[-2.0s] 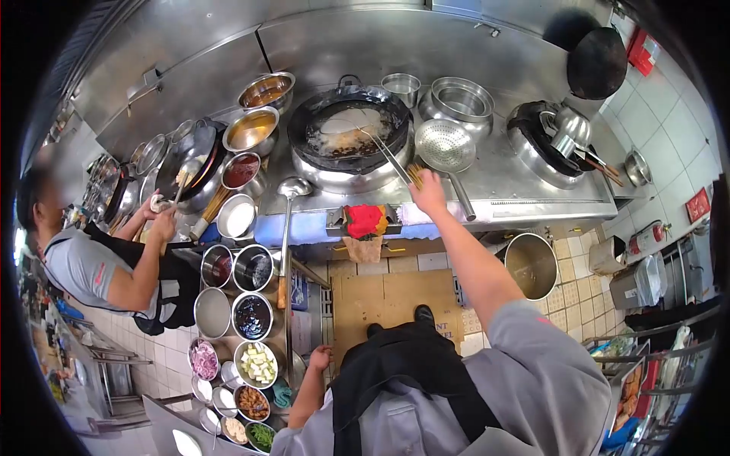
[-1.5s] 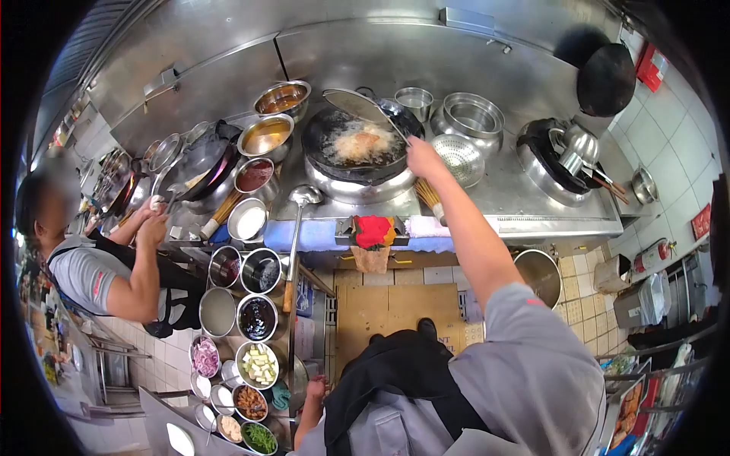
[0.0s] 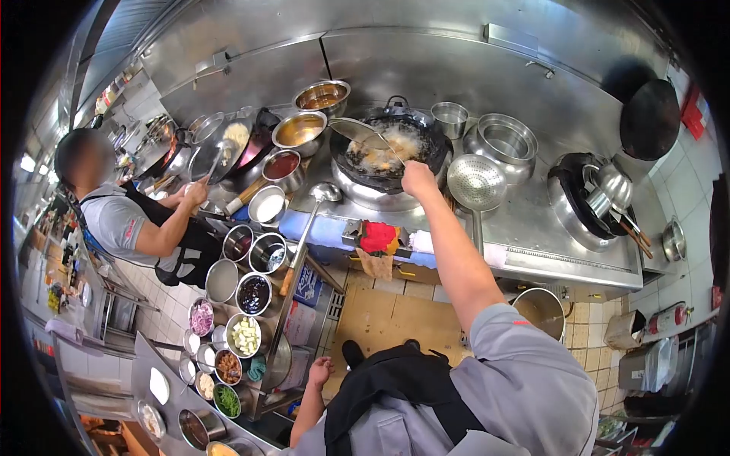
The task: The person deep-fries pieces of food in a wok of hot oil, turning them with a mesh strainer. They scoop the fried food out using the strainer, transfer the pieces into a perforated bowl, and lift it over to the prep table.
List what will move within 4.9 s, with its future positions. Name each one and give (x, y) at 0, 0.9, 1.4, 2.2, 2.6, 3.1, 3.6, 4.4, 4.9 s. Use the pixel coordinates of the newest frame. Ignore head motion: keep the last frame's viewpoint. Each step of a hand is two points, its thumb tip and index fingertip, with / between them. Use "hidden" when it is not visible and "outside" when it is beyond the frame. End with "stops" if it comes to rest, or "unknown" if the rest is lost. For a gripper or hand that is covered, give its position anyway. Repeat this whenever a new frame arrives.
long-handled mesh strainer: (363, 135) (350, 123) (361, 132) (349, 127) (360, 122) (361, 114) (392, 121) (374, 126) (379, 134)
left hand: (328, 361)/(330, 358) (309, 361)/(311, 361) (308, 358)/(310, 356) (309, 358)/(311, 356) (310, 349)/(312, 347) stops
right hand: (411, 176)/(409, 172) (360, 173)/(363, 174) (403, 171)/(404, 171) (376, 162)/(376, 159) (383, 172)/(384, 173) (407, 153)/(407, 150) (414, 174)/(415, 174) (408, 190)/(410, 186) (414, 181)/(414, 177)

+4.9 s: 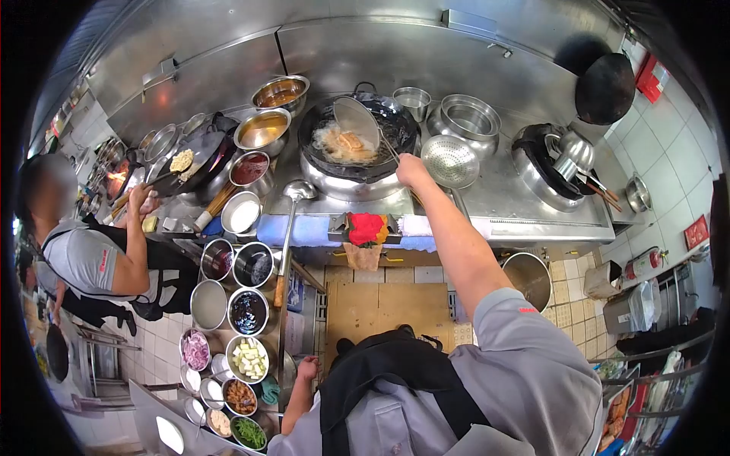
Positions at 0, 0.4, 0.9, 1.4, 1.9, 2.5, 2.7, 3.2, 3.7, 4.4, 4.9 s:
long-handled mesh strainer: (358, 123) (357, 112) (372, 120) (350, 116) (373, 138) (516, 122) (513, 136) (514, 146) (488, 104) (396, 109) (389, 116)
left hand: (317, 359)/(318, 357) (317, 362)/(318, 360) (316, 360)/(317, 358) (319, 365)/(319, 362) (327, 350)/(328, 349) (355, 228)/(352, 223) (357, 185)/(355, 179) (371, 160)/(366, 156) (369, 167)/(363, 168) (342, 351)/(336, 352) (324, 357)/(324, 356)
right hand: (402, 166)/(401, 162) (403, 173)/(402, 166) (408, 174)/(406, 170) (413, 169)/(410, 161) (444, 186)/(437, 178) (522, 186)/(525, 177) (527, 190)/(528, 184) (524, 217)/(529, 210) (494, 184)/(497, 177) (432, 153)/(430, 145) (422, 158)/(420, 153)

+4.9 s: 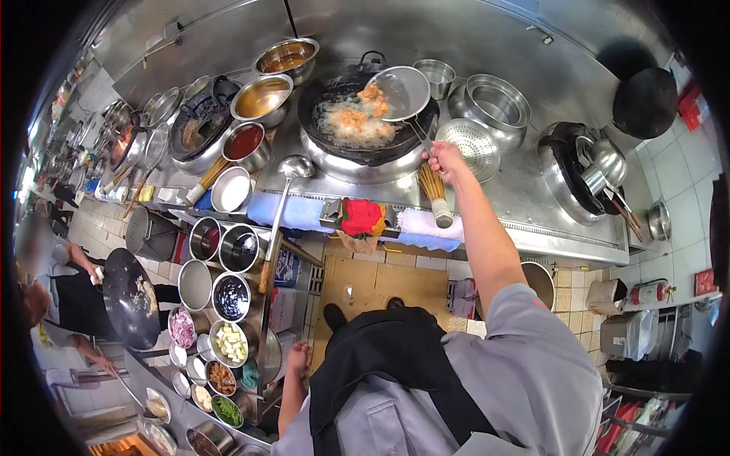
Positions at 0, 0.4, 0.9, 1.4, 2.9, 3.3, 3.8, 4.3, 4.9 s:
long-handled mesh strainer: (399, 95) (401, 87) (380, 73) (366, 87) (400, 69) (395, 98) (404, 87) (390, 65) (355, 118)
left hand: (307, 344)/(307, 343) (295, 325)/(296, 323) (292, 329)/(293, 327) (295, 331)/(296, 330) (298, 334)/(300, 333) (297, 339)/(298, 337) (300, 335)/(301, 333) stops
right hand: (433, 148)/(431, 142) (444, 145)/(441, 139) (467, 95)/(464, 86) (434, 82)/(430, 80) (469, 100)/(468, 101) (425, 153)/(420, 149) (442, 144)/(443, 136) (462, 125)/(460, 115) (436, 186)/(426, 167)

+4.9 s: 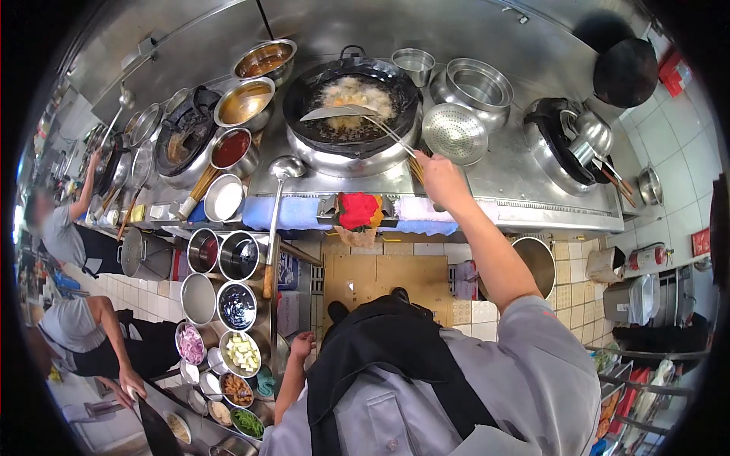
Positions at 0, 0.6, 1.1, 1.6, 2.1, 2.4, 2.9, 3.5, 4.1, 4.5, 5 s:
long-handled mesh strainer: (344, 112) (351, 112) (348, 82) (344, 76) (364, 71) (402, 75) (398, 90) (401, 68) (454, 60) (561, 111) (519, 105)
left hand: (311, 334)/(313, 333) (313, 333)/(314, 331) (311, 326)/(313, 325) (314, 337)/(314, 335) (314, 331)/(315, 330) (316, 335)/(316, 333) (315, 334)/(317, 333) (313, 331)/(314, 330) (314, 335)/(314, 333) (314, 335)/(315, 334) (316, 321)/(317, 319)
right hand: (431, 170)/(420, 153) (448, 168)/(438, 152) (428, 101)/(416, 92) (422, 95)/(411, 87) (437, 114)/(429, 101) (415, 143)/(417, 133) (409, 148)/(412, 141) (428, 138)/(432, 121) (471, 134)/(470, 128) (539, 170)/(548, 165) (530, 158)/(534, 150)

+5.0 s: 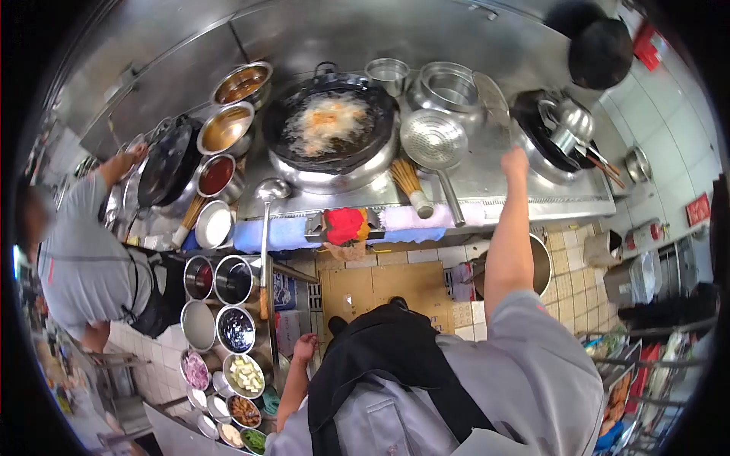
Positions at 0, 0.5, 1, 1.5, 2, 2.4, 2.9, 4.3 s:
long-handled mesh strainer: (493, 103) (332, 108) (313, 79) (359, 100) (362, 100) (360, 82) (287, 105) (441, 119)
left hand: (315, 338)/(316, 335) (313, 351)/(313, 350) (310, 349)/(312, 348) (313, 354)/(313, 353) (312, 350)/(313, 347) (311, 349)/(312, 347) (312, 349)/(313, 347) (323, 217)/(319, 216)
right hand: (509, 154)/(512, 145) (447, 161)/(441, 147) (377, 133)/(377, 122) (379, 155)/(383, 143) (411, 147)/(412, 140) (410, 136)/(409, 122) (351, 167)/(349, 153) (472, 209)/(475, 194)

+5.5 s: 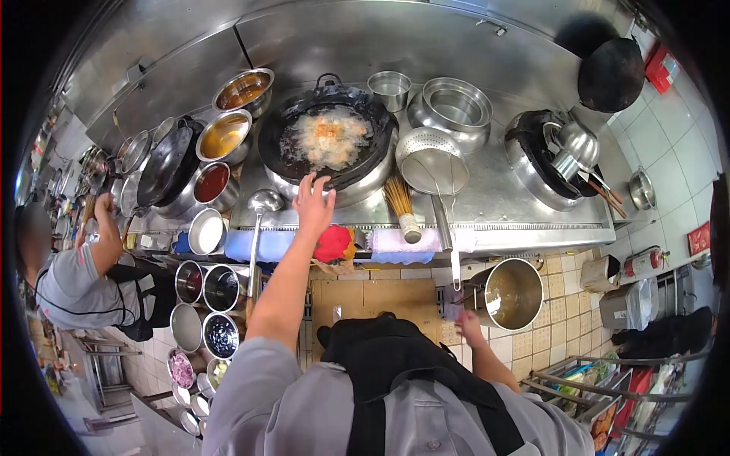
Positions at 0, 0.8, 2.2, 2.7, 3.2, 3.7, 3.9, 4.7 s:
long-handled mesh strainer: (436, 173) (387, 101) (356, 131) (357, 101) (317, 103) (339, 100) (351, 97) (324, 124)
left hand: (332, 193)/(327, 182) (315, 352)/(316, 353) (318, 365)/(317, 364) (321, 353)/(322, 352) (322, 372)/(322, 371) (316, 370)/(316, 370) (309, 360)/(309, 360) (320, 375)/(320, 374)
right hand: (461, 313)/(458, 314) (471, 186)/(467, 173) (460, 164)/(451, 149) (438, 161)/(435, 147) (378, 141)/(373, 131) (397, 138)/(396, 131) (406, 148)/(406, 139) (392, 170)/(380, 156)

